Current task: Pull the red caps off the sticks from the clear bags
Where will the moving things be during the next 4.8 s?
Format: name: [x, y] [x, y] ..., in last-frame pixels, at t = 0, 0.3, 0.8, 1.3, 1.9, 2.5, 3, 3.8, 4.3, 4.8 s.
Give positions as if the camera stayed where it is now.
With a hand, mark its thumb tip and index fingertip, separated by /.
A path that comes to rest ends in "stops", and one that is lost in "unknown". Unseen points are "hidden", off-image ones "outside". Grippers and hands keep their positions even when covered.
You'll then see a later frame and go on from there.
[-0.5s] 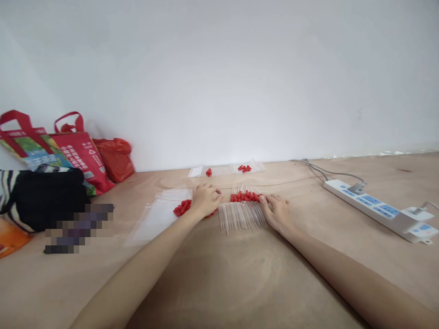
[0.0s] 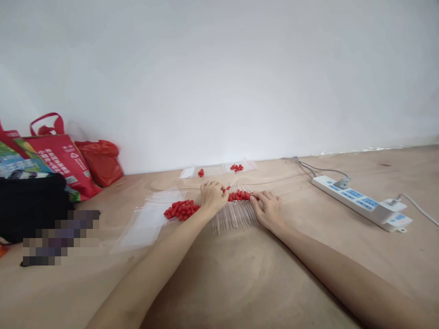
red rubber cap: [227, 188] [215, 219] [217, 231] [219, 237] [166, 198] [168, 205] stops
clear dropper stick: hidden [226, 212] [226, 229] [229, 235] [247, 203] [250, 212] hidden hidden hidden hidden
clear dropper stick: hidden hidden hidden hidden hidden hidden hidden hidden [230, 219] [229, 231]
left hand: [226, 192]/[225, 194] [211, 221]/[212, 221] [219, 234]/[222, 226] [212, 235]/[214, 241] [167, 202]/[164, 194] [165, 202]/[166, 204] [203, 200]/[203, 202] [238, 190]/[236, 195] [215, 226]/[214, 226] [219, 234]/[221, 230]
right hand: [252, 198]/[250, 197] [237, 219]/[235, 201] [230, 229]/[226, 227] [237, 231]/[238, 234] [252, 206]/[247, 206] [248, 203]/[249, 210] [256, 197]/[255, 208] [255, 197]/[254, 206] [238, 221]/[233, 209] [233, 231]/[227, 231]

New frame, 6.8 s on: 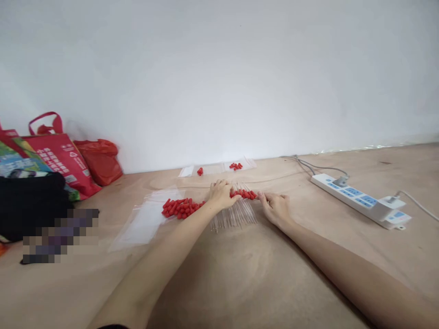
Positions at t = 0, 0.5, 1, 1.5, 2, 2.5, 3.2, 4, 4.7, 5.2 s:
red rubber cap: hidden hidden [219, 224] [217, 230] [177, 207] [167, 200] [175, 204] hidden hidden hidden
clear dropper stick: hidden hidden [231, 220] [226, 229] [247, 204] [253, 206] hidden hidden hidden hidden
red rubber cap: hidden hidden hidden hidden hidden hidden hidden [221, 190] [219, 226] [220, 233]
left hand: [239, 197]/[233, 196] [221, 199]/[220, 202] [213, 226]/[215, 226] [217, 230]/[218, 231] [181, 211]/[187, 211] [169, 202]/[165, 196] [185, 197]/[183, 197] [220, 193]/[218, 196] [216, 228]/[216, 227] [218, 232]/[218, 234]
right hand: [259, 193]/[259, 206] [255, 197]/[252, 199] [234, 223]/[230, 215] [232, 229]/[230, 229] [248, 209]/[247, 214] [259, 206]/[255, 204] [256, 200]/[258, 209] [258, 196]/[257, 197] [232, 225]/[228, 222] [233, 230]/[231, 230]

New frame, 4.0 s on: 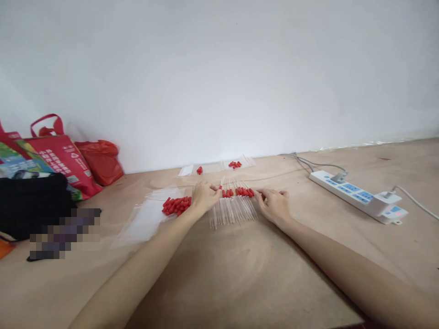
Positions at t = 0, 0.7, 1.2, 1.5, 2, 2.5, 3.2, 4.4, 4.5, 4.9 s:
red rubber cap: [219, 188] [217, 223] [218, 230] [182, 215] [168, 198] [173, 203] hidden hidden hidden hidden
clear dropper stick: hidden [228, 221] [226, 228] [252, 193] [251, 204] hidden hidden hidden hidden hidden
left hand: [219, 191]/[217, 194] [214, 225]/[215, 224] [217, 228]/[217, 230] [183, 215]/[187, 215] [169, 202]/[165, 196] [178, 203]/[176, 201] [224, 189]/[219, 192] [217, 226]/[217, 221] [219, 229]/[221, 217] [217, 227]/[216, 228]
right hand: [257, 193]/[256, 194] [231, 222]/[227, 219] [231, 226]/[229, 227] [253, 198]/[251, 201] [254, 203]/[250, 201] [249, 200]/[250, 205] [258, 193]/[260, 202] [229, 223]/[226, 221] [229, 224]/[226, 222] [230, 226]/[228, 226]

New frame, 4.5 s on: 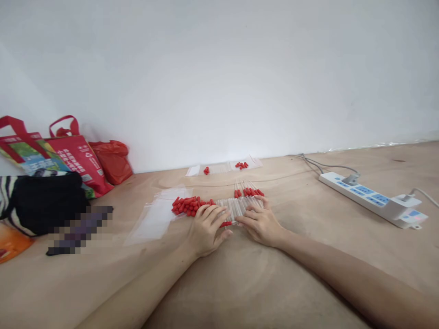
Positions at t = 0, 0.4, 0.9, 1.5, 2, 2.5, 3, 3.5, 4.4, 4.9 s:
red rubber cap: [226, 224] [227, 227] [225, 229] [168, 197] [169, 206] stops
clear dropper stick: [237, 223] [235, 227] [235, 227] [258, 202] hidden hidden hidden hidden hidden hidden
red rubber cap: hidden hidden hidden hidden hidden hidden hidden [223, 205] [226, 226] [227, 229]
clear dropper stick: hidden hidden hidden hidden hidden hidden hidden [233, 195] [235, 225] [235, 228]
left hand: [230, 228]/[231, 216] [227, 226]/[226, 228] [219, 224]/[219, 228] [169, 200]/[166, 194] [164, 202]/[167, 205] [183, 197]/[185, 197] [237, 196]/[232, 197] [217, 208]/[218, 210] [225, 226]/[226, 227] [221, 226]/[223, 231]
right hand: [240, 223]/[236, 221] [241, 225]/[239, 226] [246, 222]/[243, 223] [260, 201]/[254, 199] [252, 205]/[252, 204] [262, 194]/[260, 201] [270, 191]/[269, 199] [256, 203]/[254, 191] [242, 226]/[234, 222] [245, 225]/[240, 225]

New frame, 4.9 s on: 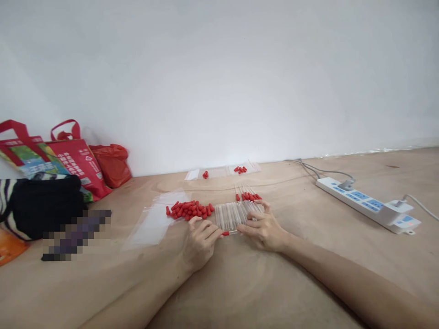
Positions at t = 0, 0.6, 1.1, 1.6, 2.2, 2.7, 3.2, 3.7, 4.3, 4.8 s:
red rubber cap: [226, 234] [202, 200] hidden hidden hidden hidden hidden hidden hidden hidden
clear dropper stick: [234, 232] [253, 206] hidden hidden hidden hidden hidden hidden hidden hidden
red rubber cap: [238, 197] [238, 197] [238, 197] [232, 211] [223, 232] [226, 234] [205, 224] [200, 198] hidden hidden
clear dropper stick: [237, 189] [237, 189] [237, 189] [236, 205] [235, 229] [234, 232] [255, 210] [246, 209] hidden hidden
left hand: [220, 231]/[222, 235] [199, 202]/[203, 195] [212, 198]/[211, 201] [243, 193]/[234, 196] [221, 231]/[219, 232] [225, 233]/[225, 235] [207, 225]/[209, 228] [201, 199]/[201, 194] [210, 190]/[207, 197] [248, 193]/[243, 196]
right hand: [244, 230]/[239, 230] [255, 207]/[250, 208] [244, 213]/[245, 210] [254, 202]/[254, 202] [239, 230]/[233, 219] [239, 231]/[239, 232] [254, 213]/[251, 216] [248, 209]/[243, 209] [240, 235]/[238, 211] [244, 222]/[244, 205]

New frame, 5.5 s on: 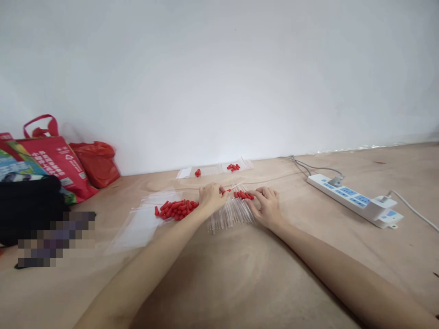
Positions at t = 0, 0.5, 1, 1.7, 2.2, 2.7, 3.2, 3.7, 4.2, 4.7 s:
red rubber cap: [227, 191] [210, 229] [197, 228] [198, 217] [201, 219] stops
clear dropper stick: [235, 186] [222, 227] [233, 224] [232, 212] hidden hidden hidden hidden hidden hidden
red rubber cap: hidden hidden hidden hidden hidden [249, 196] [253, 197] [224, 231] [224, 240] [232, 240]
left hand: [227, 193]/[225, 195] [210, 229]/[211, 226] [197, 228]/[199, 231] [197, 219]/[201, 218] [198, 219]/[199, 221] [245, 241]/[233, 231] [231, 222]/[227, 216] [212, 233]/[213, 235] [209, 238]/[211, 243] [207, 238]/[209, 244]
right hand: [248, 200]/[247, 194] [226, 226]/[223, 226] [235, 223]/[235, 225] [235, 212]/[231, 208] [248, 195]/[250, 196] [241, 194]/[248, 198] [245, 196]/[247, 200] [227, 231]/[226, 227] [230, 241]/[228, 243] [237, 241]/[241, 246]

